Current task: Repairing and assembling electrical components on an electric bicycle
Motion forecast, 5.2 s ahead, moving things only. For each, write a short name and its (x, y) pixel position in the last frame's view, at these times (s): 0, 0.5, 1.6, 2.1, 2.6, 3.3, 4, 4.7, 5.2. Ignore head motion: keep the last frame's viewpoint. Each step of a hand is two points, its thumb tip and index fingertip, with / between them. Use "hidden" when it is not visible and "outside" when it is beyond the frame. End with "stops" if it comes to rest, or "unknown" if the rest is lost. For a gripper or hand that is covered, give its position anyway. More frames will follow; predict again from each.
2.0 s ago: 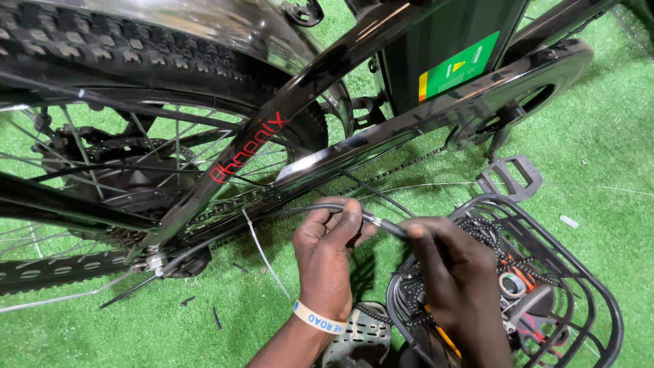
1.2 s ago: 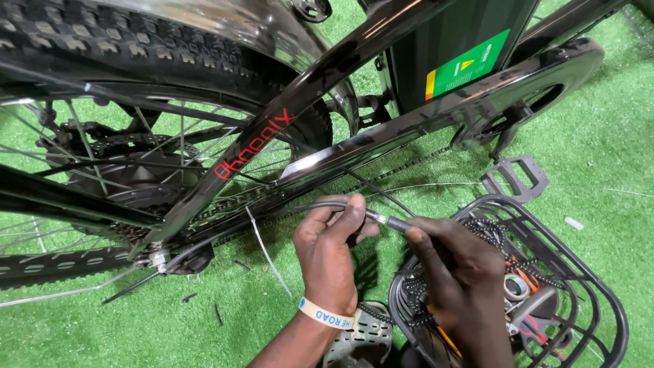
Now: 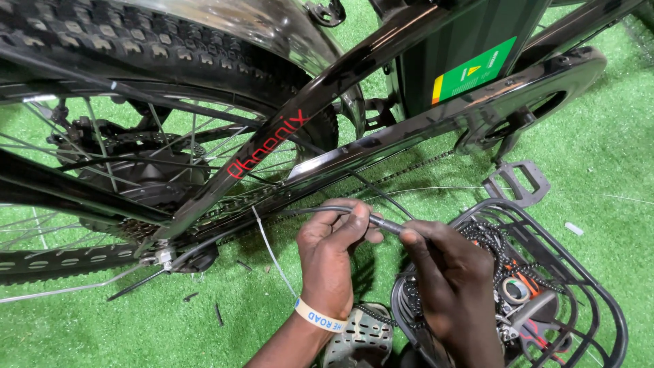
black motor cable with connector: (383, 223) (383, 222) (383, 226) (380, 244) (375, 251) (374, 241) (404, 241) (415, 226) (415, 226)
left hand: (361, 212)/(368, 209) (364, 212)/(369, 208) (368, 223)/(377, 220) (358, 244)/(373, 236) (353, 246)/(366, 247) (355, 242)/(371, 238) (400, 271)/(408, 251) (445, 329)/(438, 315) (474, 355)/(467, 348)
right hand: (407, 238)/(399, 233) (398, 233)/(396, 224) (404, 242)/(397, 232) (403, 254)/(383, 249) (405, 285)/(397, 266) (401, 253)/(401, 266) (519, 302)/(519, 297) (483, 289)/(481, 289) (463, 293)/(470, 282)

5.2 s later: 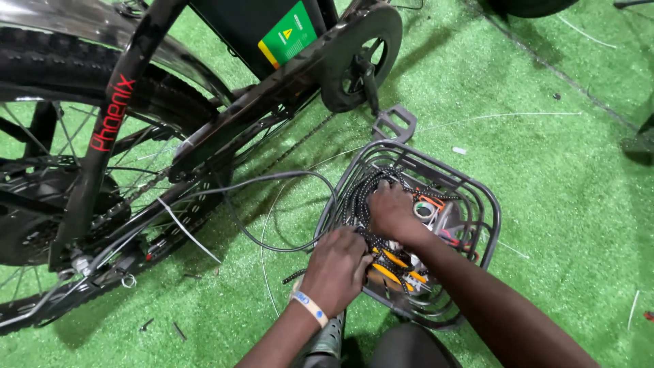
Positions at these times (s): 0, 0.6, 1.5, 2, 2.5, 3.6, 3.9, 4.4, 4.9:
black motor cable with connector: (283, 175) (283, 175) (283, 175) (283, 175) (251, 194) (283, 221) (281, 231) (280, 244) (279, 236)
white zip tie: hidden hidden (429, 196) (387, 208) (235, 199) (276, 192) (268, 206) (272, 203) (263, 168)
left hand: (365, 257)/(361, 255) (356, 244)/(350, 228) (333, 235)/(336, 219) (263, 242)/(263, 229) (219, 262)/(212, 246) (245, 204)/(241, 196) (242, 206)/(240, 201) (243, 214)/(244, 207) (292, 214)/(284, 190)
right hand: (378, 223)/(383, 212) (365, 220)/(370, 217) (447, 209)/(437, 211) (408, 199)/(406, 200) (214, 215)/(215, 206) (263, 201)/(267, 208) (265, 213)/(264, 217) (266, 208)/(269, 223) (249, 173)/(243, 180)

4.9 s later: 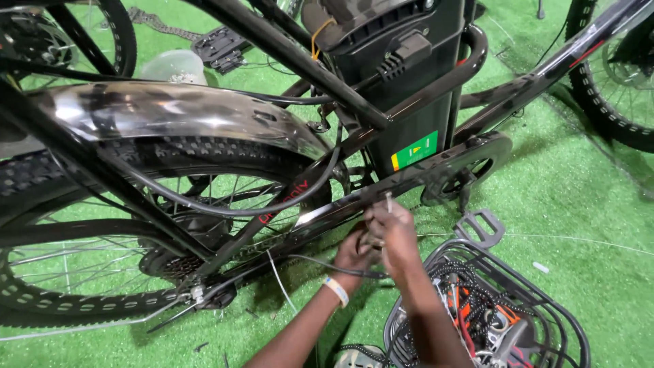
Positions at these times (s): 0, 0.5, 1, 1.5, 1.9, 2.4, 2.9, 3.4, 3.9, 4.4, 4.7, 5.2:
black motor cable with connector: (372, 273) (371, 287) (351, 251) (334, 238) (310, 239) (301, 241) (301, 241) (301, 241) (312, 228) stops
white zip tie: (389, 210) (421, 281) (384, 229) (372, 232) (369, 235) (374, 251) (369, 247) (325, 250) (357, 236) (349, 241) (340, 233) (336, 236)
left hand: (380, 255)/(378, 232) (377, 221)/(383, 222) (351, 272)/(340, 243) (332, 232)/(342, 234) (325, 223)/(332, 231) (348, 276)/(352, 271) (334, 262)/(339, 255) (314, 250)/(321, 246) (335, 260)/(328, 233) (324, 248)/(328, 226) (321, 249)/(334, 231) (341, 250)/(322, 230)
right hand: (373, 210)/(369, 214) (404, 248)/(388, 256) (386, 206)/(389, 195) (355, 216)/(355, 210) (365, 217)/(362, 215) (394, 232)/(371, 229) (392, 235)/(377, 243) (338, 264)/(329, 253) (365, 256)/(360, 246) (354, 253)/(353, 247) (337, 238)/(335, 233) (340, 252)/(331, 232)

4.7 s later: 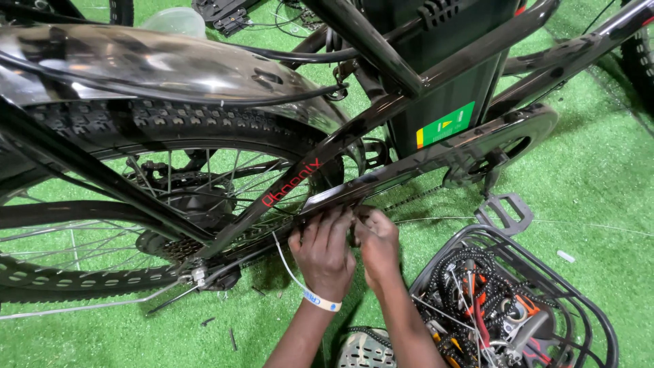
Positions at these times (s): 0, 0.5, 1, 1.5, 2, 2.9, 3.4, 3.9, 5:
black motor cable with connector: (332, 213) (327, 213) (339, 208) (339, 207) (342, 208) (341, 202) (332, 207) stops
white zip tie: (357, 215) (351, 217) (357, 218) (371, 218) (375, 207) (370, 209) (350, 215) (358, 216) (359, 216)
left hand: (337, 232)/(352, 214) (358, 234)/(338, 211) (342, 231)/(344, 204) (338, 227)/(343, 211) (343, 238)/(349, 210) (357, 228)/(358, 199) (334, 217)/(340, 210) (340, 218)/(349, 201) (341, 222)/(351, 206)
right hand: (353, 220)/(351, 215) (355, 234)/(346, 212) (358, 232)/(361, 222) (371, 236)/(378, 219) (389, 215)/(390, 207) (371, 213)/(381, 209) (356, 223)/(359, 209) (359, 226)/(363, 218) (360, 225)/(363, 213)

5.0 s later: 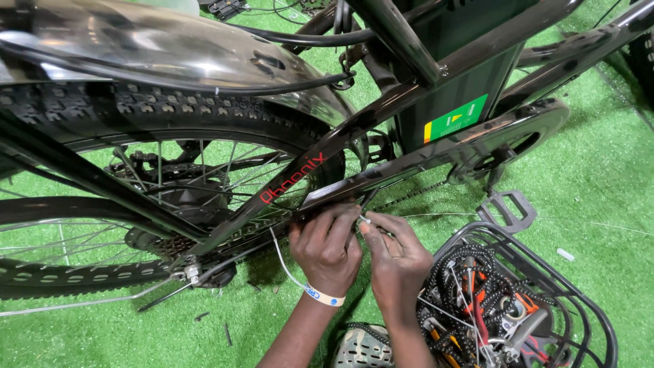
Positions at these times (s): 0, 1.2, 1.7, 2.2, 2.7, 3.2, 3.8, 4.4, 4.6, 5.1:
black motor cable with connector: (339, 208) (337, 209) (339, 205) (332, 210) (332, 207) (327, 212) (325, 213) (328, 212) stops
white zip tie: (363, 219) (363, 225) (356, 212) (357, 215) (358, 206) (355, 209) (354, 211) (366, 221) (360, 222) (353, 220)
left hand: (343, 224)/(355, 209) (355, 221)/(359, 216) (340, 245)/(346, 238) (337, 214)/(339, 216) (336, 207)/(323, 230) (342, 216)/(336, 203) (343, 213)/(334, 200) (345, 215)/(331, 200) (345, 211)/(335, 197) (343, 212)/(323, 199)
right hand: (363, 229)/(368, 216) (361, 236)/(352, 236) (369, 236)/(363, 253) (369, 239)/(361, 251) (369, 229)/(354, 226) (359, 232)/(352, 232) (363, 230)/(355, 232) (386, 250)/(372, 255) (371, 257)/(365, 251) (360, 197)/(356, 193)

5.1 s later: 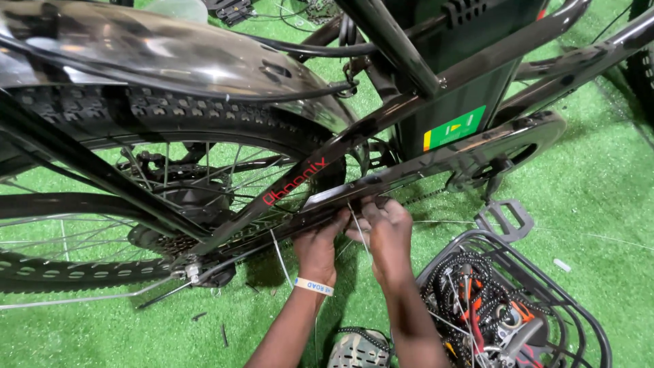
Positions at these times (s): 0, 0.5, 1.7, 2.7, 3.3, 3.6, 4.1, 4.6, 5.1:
black motor cable with connector: (339, 214) (344, 209) (343, 212) (403, 204) (403, 204) (403, 204) (403, 204) (403, 204) (382, 219)
white zip tie: (359, 227) (359, 227) (358, 213) (359, 189) (331, 228) stops
white zip tie: hidden hidden hidden hidden hidden (442, 276) (450, 280) (436, 213) (442, 207)
left hand: (351, 219)/(331, 205) (357, 214)/(338, 203) (347, 218)/(336, 202) (374, 217)/(376, 214) (417, 249)/(420, 240) (414, 240)/(413, 231) (439, 290)/(443, 281) (399, 256)/(407, 226) (367, 232)/(387, 210)
right hand: (369, 205)/(365, 201) (376, 207)/(387, 196) (363, 225)/(350, 229) (389, 217)/(375, 209) (437, 292)/(434, 284) (434, 301)/(433, 290) (462, 266)/(463, 248) (410, 219)/(406, 206) (403, 211)/(402, 204)

